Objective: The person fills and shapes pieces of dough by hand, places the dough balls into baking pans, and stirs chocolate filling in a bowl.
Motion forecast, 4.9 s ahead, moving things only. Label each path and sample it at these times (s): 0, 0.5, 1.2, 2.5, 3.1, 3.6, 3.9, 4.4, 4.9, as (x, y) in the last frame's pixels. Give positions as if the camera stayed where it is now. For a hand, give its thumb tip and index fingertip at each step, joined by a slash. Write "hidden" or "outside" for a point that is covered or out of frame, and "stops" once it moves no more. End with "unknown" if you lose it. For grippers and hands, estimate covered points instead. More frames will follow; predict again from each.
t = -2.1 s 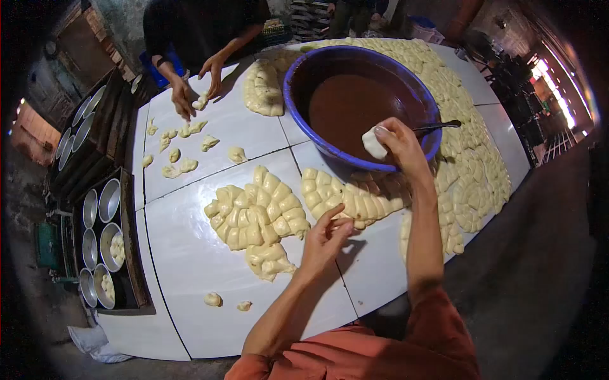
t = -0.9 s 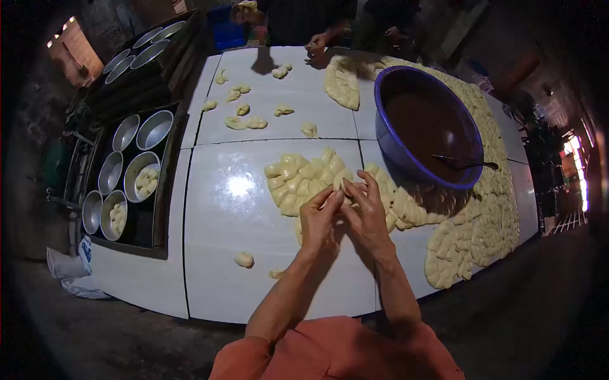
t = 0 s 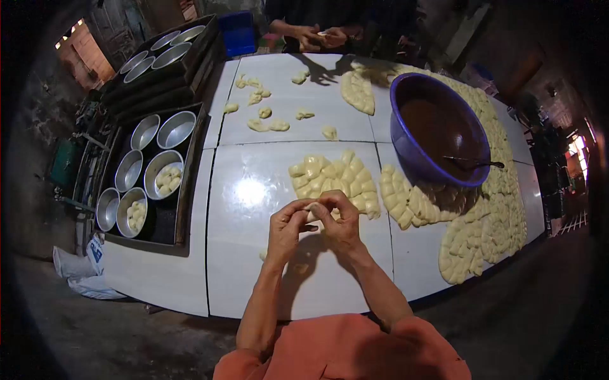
filled dough ball: (313, 211) (274, 231) (281, 228) (274, 236) stops
filled dough ball: hidden hidden hidden (386, 208) (389, 217) (395, 221) (417, 228) (397, 226) (428, 214)
left hand: (304, 208)/(311, 199) (253, 219)/(260, 212) (271, 251)/(244, 222) (370, 207)/(378, 197) (369, 213)/(384, 195) (380, 215)/(384, 214) (377, 225)/(385, 215) (393, 228)/(391, 212) (438, 222)/(426, 188)
right hand: (312, 207)/(317, 200) (278, 236)/(278, 223) (278, 233)/(278, 227) (394, 202)/(390, 206) (396, 214)/(393, 215) (388, 220)/(390, 216) (422, 226)/(422, 218) (402, 226)/(406, 221) (442, 207)/(437, 201)

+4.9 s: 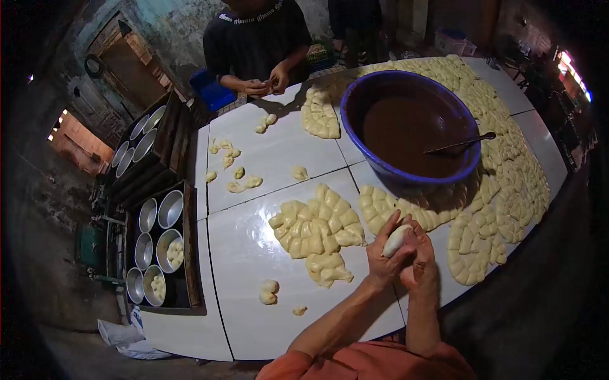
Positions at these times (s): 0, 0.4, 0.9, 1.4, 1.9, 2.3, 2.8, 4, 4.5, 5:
filled dough ball: (396, 240) (413, 161) (405, 169) (362, 209) (308, 243) (302, 260) (294, 268) hidden (257, 289) (257, 289)
filled dough ball: hidden hidden hidden hidden hidden hidden hidden (352, 232) (365, 242) (370, 246)
left hand: (410, 246)/(392, 210) (379, 241)/(373, 222) (372, 247)/(370, 236) (342, 222)/(359, 217) (305, 253)/(304, 242) (287, 249)/(293, 245) (281, 268)/(288, 261) (288, 260)/(278, 247) (348, 231)/(358, 225) (358, 249)/(362, 237)
right hand: (409, 230)/(405, 223) (410, 152)/(411, 153) (401, 170)/(405, 170) (362, 189)/(358, 191) (313, 256)/(307, 241) (300, 267)/(295, 260) (284, 260)/(293, 260) (348, 231)/(360, 227) (356, 243)/(364, 240) (362, 249)/(365, 243)

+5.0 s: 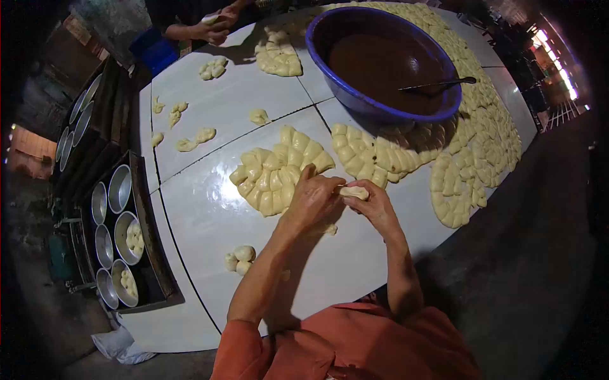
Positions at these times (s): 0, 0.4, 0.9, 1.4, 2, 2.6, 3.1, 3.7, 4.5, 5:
filled dough ball: (354, 192) (354, 193) (384, 205) (356, 192) (373, 190) (401, 177) (392, 92) (381, 120) (277, 204) (271, 214)
left hand: (341, 197)/(343, 182) (345, 204)/(349, 168) (338, 203)/(348, 193) (336, 198)/(343, 192) (380, 207)/(366, 183) (416, 177)/(390, 139) (364, 179)/(356, 166) (362, 155)/(368, 148) (263, 198)/(263, 189) (259, 217)/(259, 208)
right hand: (346, 197)/(347, 189) (353, 190)/(351, 187) (385, 204)/(384, 199) (346, 197)/(346, 189) (385, 191)/(373, 179) (407, 175)/(406, 162) (387, 85)/(389, 87) (378, 95)/(375, 98) (271, 202)/(266, 191) (264, 215)/(261, 198)

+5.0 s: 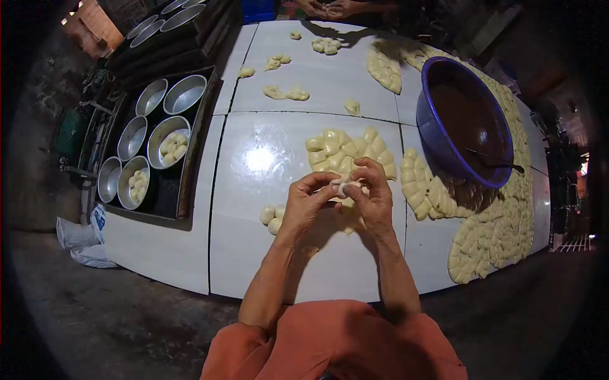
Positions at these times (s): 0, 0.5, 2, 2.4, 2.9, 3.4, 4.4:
filled dough ball: (344, 188) (305, 200) (277, 199) stops
filled dough ball: hidden hidden (394, 210) (402, 205) (426, 205) (460, 149) (355, 190)
left hand: (337, 185)/(337, 177) (297, 186)/(302, 188) (369, 196)/(376, 188) (410, 217)/(409, 188) (447, 220)/(435, 171) (425, 199)/(421, 189) (355, 191)/(351, 182)
right hand: (347, 184)/(351, 169) (304, 196)/(307, 185) (400, 196)/(403, 197) (411, 206)/(411, 195) (434, 207)/(438, 193) (464, 142)/(462, 144) (357, 199)/(363, 183)

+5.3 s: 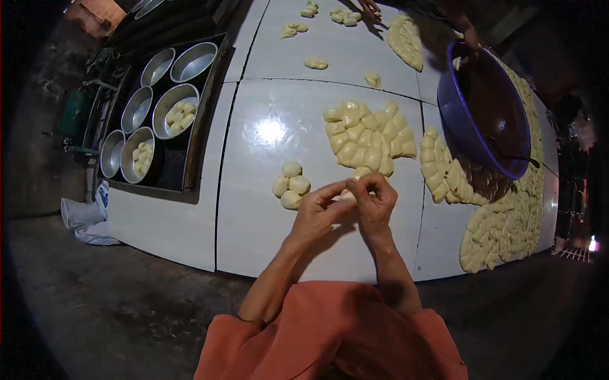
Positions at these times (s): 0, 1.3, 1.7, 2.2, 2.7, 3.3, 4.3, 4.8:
filled dough ball: (348, 194) (310, 196) stops
filled dough ball: hidden (413, 156) (419, 161) (453, 186) (452, 204) (492, 190) (479, 155) (375, 169)
left hand: (350, 197)/(353, 184) (399, 164)/(408, 144) (402, 161)/(420, 140) (407, 165)/(420, 149) (448, 208)/(449, 186) (502, 199)/(491, 158) (462, 158)/(463, 160) (369, 170)/(367, 162)
right hand: (350, 184)/(354, 178) (422, 164)/(421, 159) (412, 157)/(420, 156) (466, 191)/(459, 181) (452, 204)/(448, 200) (507, 190)/(501, 183) (490, 139)/(486, 138) (375, 184)/(382, 157)

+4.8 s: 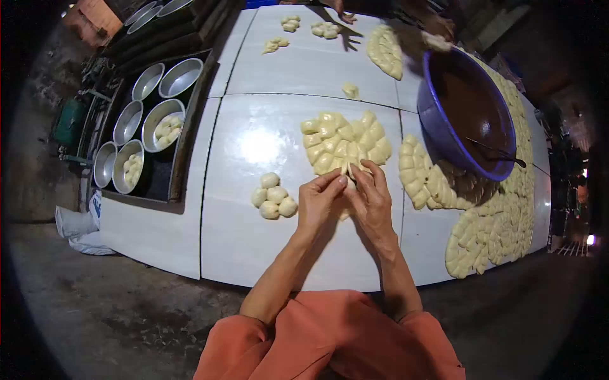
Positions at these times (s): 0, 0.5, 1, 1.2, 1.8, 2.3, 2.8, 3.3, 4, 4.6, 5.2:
filled dough ball: (348, 178) (322, 190) (311, 222) (295, 217) hidden hidden hidden hidden hidden hidden hidden
cluster of dough balls: (274, 197) (274, 197) (274, 197) (274, 197) (278, 201) (276, 195) (143, 136) (141, 127) hidden hidden hidden
metal spoon: (498, 153) (498, 153) (498, 153) (498, 153) (498, 153) (498, 153) (498, 153) (498, 153) (498, 153) (502, 144) (504, 136)
left hand: (342, 179)/(341, 171) (319, 174)/(320, 169) (306, 213)/(313, 211) (287, 206)/(298, 207) (267, 182)/(269, 175) (266, 209)/(257, 176) (136, 153)/(125, 126) (136, 134)/(133, 119) (147, 124)/(144, 100) (445, 92)/(433, 103) (430, 83)/(427, 94)
right hand: (348, 192)/(353, 165) (328, 198)/(324, 182) (310, 213)/(318, 199) (296, 227)/(300, 207) (285, 186)/(288, 183) (272, 188)/(272, 180) (131, 128)/(139, 117) (135, 121)/(135, 116) (457, 205)/(452, 205) (528, 141)/(520, 141) (516, 115)/(502, 120)

